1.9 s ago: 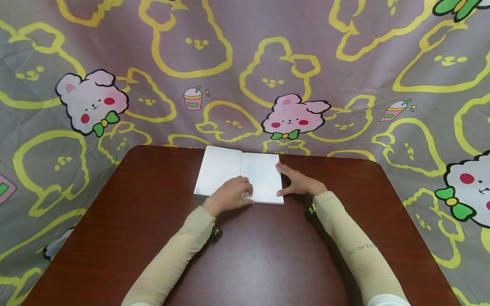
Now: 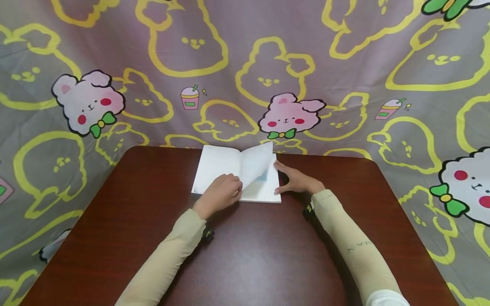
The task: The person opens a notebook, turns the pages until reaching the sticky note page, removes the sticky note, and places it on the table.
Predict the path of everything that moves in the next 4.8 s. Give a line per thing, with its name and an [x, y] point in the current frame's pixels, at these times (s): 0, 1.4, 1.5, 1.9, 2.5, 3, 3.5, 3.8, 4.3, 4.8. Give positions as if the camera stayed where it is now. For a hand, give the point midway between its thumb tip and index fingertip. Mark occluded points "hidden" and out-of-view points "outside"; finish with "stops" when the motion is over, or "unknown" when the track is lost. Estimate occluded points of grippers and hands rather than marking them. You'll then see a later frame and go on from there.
left hand: [238, 193] [216, 176] [215, 176] [206, 180] [197, 188] [193, 196] [193, 197] [194, 193] [225, 180] [242, 169]

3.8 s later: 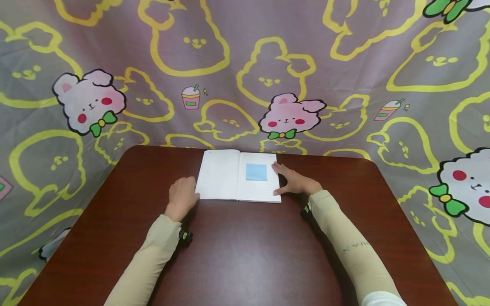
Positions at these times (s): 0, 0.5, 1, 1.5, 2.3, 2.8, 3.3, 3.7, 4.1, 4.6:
left hand: [194, 193] [225, 180] [242, 169] [238, 168] [235, 170] unknown
right hand: [273, 179] [273, 179] [273, 180] [273, 179] [273, 179] [273, 180] [261, 175] [253, 170] stops

